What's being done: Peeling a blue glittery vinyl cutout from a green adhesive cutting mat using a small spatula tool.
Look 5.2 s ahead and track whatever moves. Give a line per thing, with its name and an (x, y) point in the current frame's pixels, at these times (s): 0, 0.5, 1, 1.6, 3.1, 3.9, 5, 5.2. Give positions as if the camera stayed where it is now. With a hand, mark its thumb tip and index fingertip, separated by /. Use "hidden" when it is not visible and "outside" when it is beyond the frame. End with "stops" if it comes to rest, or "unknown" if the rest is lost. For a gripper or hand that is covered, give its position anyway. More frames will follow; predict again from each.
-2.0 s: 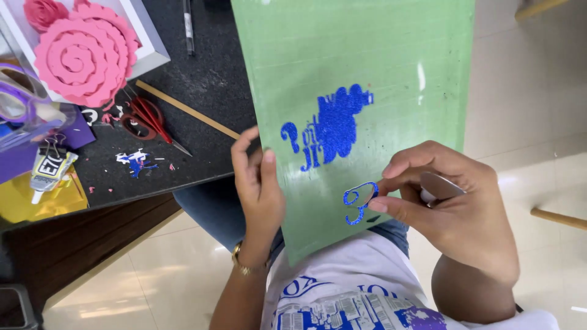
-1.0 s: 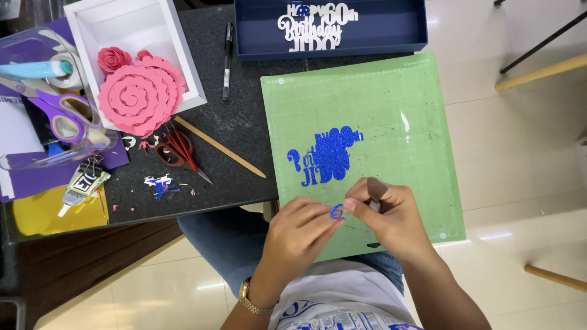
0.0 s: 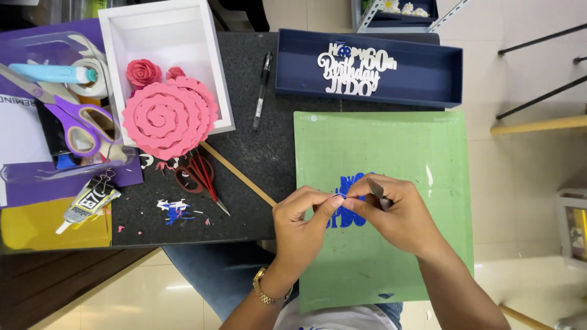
green cutting mat: (383, 207) (383, 207) (383, 207) (381, 202) (353, 207) (344, 208) (363, 217) (373, 219)
small craft spatula: (378, 192) (391, 92) (396, 139) (403, 194) (391, 312) (401, 317) outside (405, 327)
blue glitter curly letter B: (339, 196) (331, 56) (323, 65) stops
blue glitter letter stem: (319, 206) (319, 206) (319, 206) (319, 206) (364, 280) (365, 287) hidden hidden
left hand: (341, 195)/(339, 203) (301, 172)/(281, 136) (280, 189)/(270, 161) (314, 229)/(301, 201) (368, 308)/(366, 286) (375, 319)/(369, 297) (373, 329)/(371, 305) outside/(370, 305)
right hand: (347, 202)/(342, 203) (344, 55)/(345, 61) (330, 57)/(339, 63) (390, 200)/(390, 183) (383, 308)/(381, 291) (393, 314)/(397, 302) (390, 309)/(390, 299) (401, 308)/(392, 307)

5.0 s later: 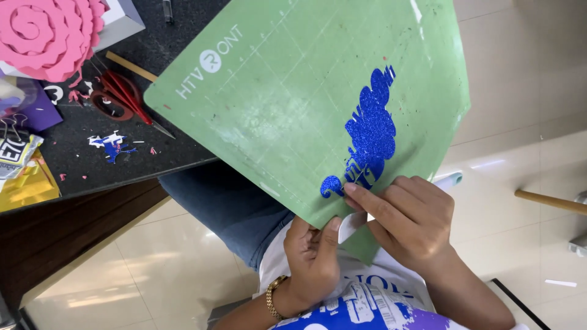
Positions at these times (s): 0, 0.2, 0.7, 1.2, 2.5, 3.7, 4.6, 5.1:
green cutting mat: (326, 105) (338, 105) (390, 99) (394, 119) (394, 96) (389, 88) (386, 84) (400, 86)
small craft spatula: (371, 216) (370, 212) (379, 198) (411, 174) (357, 151) (356, 191) (362, 187) (364, 204)
blue glitter letter stem: hidden hidden hidden (331, 135) (329, 127) (348, 157) (346, 155) (343, 152)
left hand: (338, 223)/(336, 199) (336, 224)/(335, 199) (345, 214)/(352, 206) (321, 165)/(292, 125) (327, 145)/(295, 106) (335, 171)/(301, 127) (337, 168)/(308, 134) (332, 163)/(304, 132)
right hand: (352, 197)/(350, 184) (366, 192)/(352, 193) (385, 184)/(367, 188) (403, 171)/(405, 176) (349, 156)/(342, 137) (352, 172)/(354, 162) (350, 164)/(356, 150) (341, 162)/(341, 180)

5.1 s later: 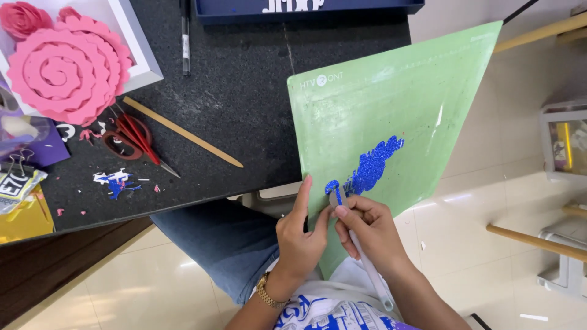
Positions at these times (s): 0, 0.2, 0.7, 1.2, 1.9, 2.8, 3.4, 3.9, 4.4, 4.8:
green cutting mat: (385, 138) (371, 143) (378, 149) (378, 149) (378, 149) (378, 149) (376, 152) (377, 157) (376, 147) (372, 144)
small craft spatula: (358, 246) (357, 245) (356, 230) (366, 185) (398, 168) (396, 185) (369, 193) (329, 177) (318, 177) (313, 167)
blue glitter letter stem: (338, 196) (343, 200) (335, 196) (257, 13) outside outside stops
left hand: (329, 206)/(306, 179) (316, 191)/(287, 156) (340, 196)/(339, 198) (268, 8)/outside outside (265, 90)/(262, 73) (303, 157)/(298, 148) (303, 173)/(299, 152) (309, 189)/(294, 135) (311, 191)/(295, 135)
right hand: (337, 207)/(337, 223) (341, 211)/(343, 227) (333, 212)/(335, 225) (354, 180)/(364, 197) (393, 161)/(395, 180) (391, 185)/(382, 184) (359, 199)/(361, 173) (331, 192)/(320, 168) (327, 194)/(317, 169) (318, 176)/(308, 156)

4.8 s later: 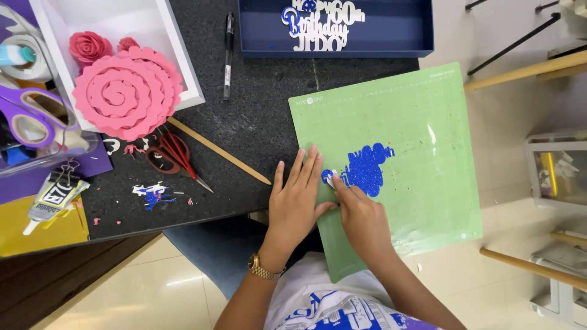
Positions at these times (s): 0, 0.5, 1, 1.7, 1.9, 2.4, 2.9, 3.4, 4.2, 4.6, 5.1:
green cutting mat: (387, 167) (390, 177) (395, 184) (395, 184) (392, 175) (392, 160) (397, 165) (383, 162) (375, 171) (385, 176) (400, 185)
small craft spatula: (336, 186) (348, 194) (379, 216) (368, 230) (356, 224) (349, 216) (353, 217) (385, 222) (384, 224) (397, 246) (420, 250)
blue glitter letter J: (342, 196) (342, 196) (342, 196) (342, 196) (342, 196) (342, 196) (342, 196) (344, 202) (357, 215) (375, 230) (378, 236)
left hand: (332, 209)/(321, 157) (334, 202)/(322, 158) (289, 194)/(287, 192) (327, 215)/(321, 187) (347, 224)/(341, 184) (338, 217)/(342, 178) (353, 223)/(345, 181) (347, 224)/(338, 189) (355, 233)/(355, 236) (368, 248)/(369, 244) (370, 255)/(369, 239)
right hand: (340, 195)/(332, 176) (350, 202)/(337, 187) (371, 217)/(372, 195) (366, 237)/(360, 214) (361, 236)/(352, 216) (357, 228)/(350, 208) (358, 228)/(352, 210) (366, 221)/(370, 219) (356, 230)/(365, 225) (373, 247)/(381, 240) (386, 249)/(413, 258)

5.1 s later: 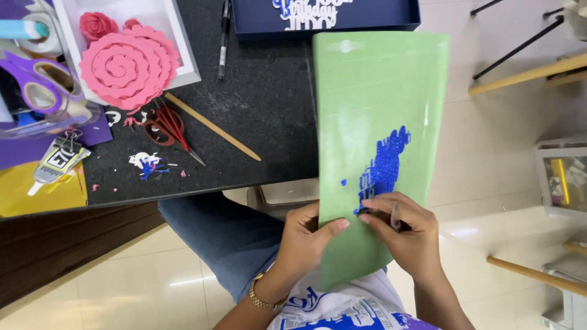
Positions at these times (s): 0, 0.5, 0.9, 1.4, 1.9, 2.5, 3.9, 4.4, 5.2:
green cutting mat: (378, 154) (381, 154) (380, 140) (384, 151) (401, 149) (407, 157) (391, 168) (352, 177) (364, 144)
small craft spatula: (396, 218) (394, 233) (384, 229) (379, 218) (386, 215) (379, 218) (417, 228) (389, 14) (360, 216)
blue glitter letter J: (359, 208) (364, 214) hidden hidden hidden hidden hidden hidden (362, 19)
left hand: (347, 222)/(348, 208) (353, 226)/(352, 206) (345, 225)/(334, 216) (349, 225)/(341, 219) (354, 223)/(352, 206) (356, 225)/(355, 206) (349, 218)/(345, 197) (294, 200)/(289, 181) (330, 202)/(331, 193)
right hand: (364, 218)/(388, 225) (363, 223)/(367, 215) (357, 218)/(359, 214) (362, 220)/(369, 217) (361, 220)/(382, 231) (364, 222)/(370, 224) (405, 211)/(408, 217) (373, 9)/(377, 15) (358, 224)/(350, 199)

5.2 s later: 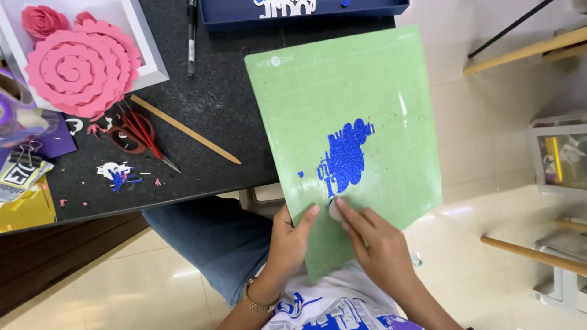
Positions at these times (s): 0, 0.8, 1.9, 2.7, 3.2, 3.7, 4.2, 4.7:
green cutting mat: (350, 142) (350, 136) (345, 150) (343, 156) (346, 146) (353, 124) (343, 124) (345, 129)
small craft spatula: (349, 220) (342, 234) (354, 231) (342, 210) (332, 206) (346, 207) (349, 212) (348, 213)
left hand: (317, 207)/(318, 195) (315, 209)/(319, 197) (288, 201)/(298, 183) (286, 207)/(285, 178) (309, 197)/(308, 187) (340, 210)/(345, 200) (340, 213)/(342, 199) (343, 216)/(348, 205)
right hand: (347, 228)/(337, 203) (346, 238)/(331, 219) (326, 245)/(333, 238) (343, 221)/(319, 206) (342, 221)/(328, 196) (349, 229)/(348, 203) (354, 229)/(353, 206) (351, 231)/(352, 208)

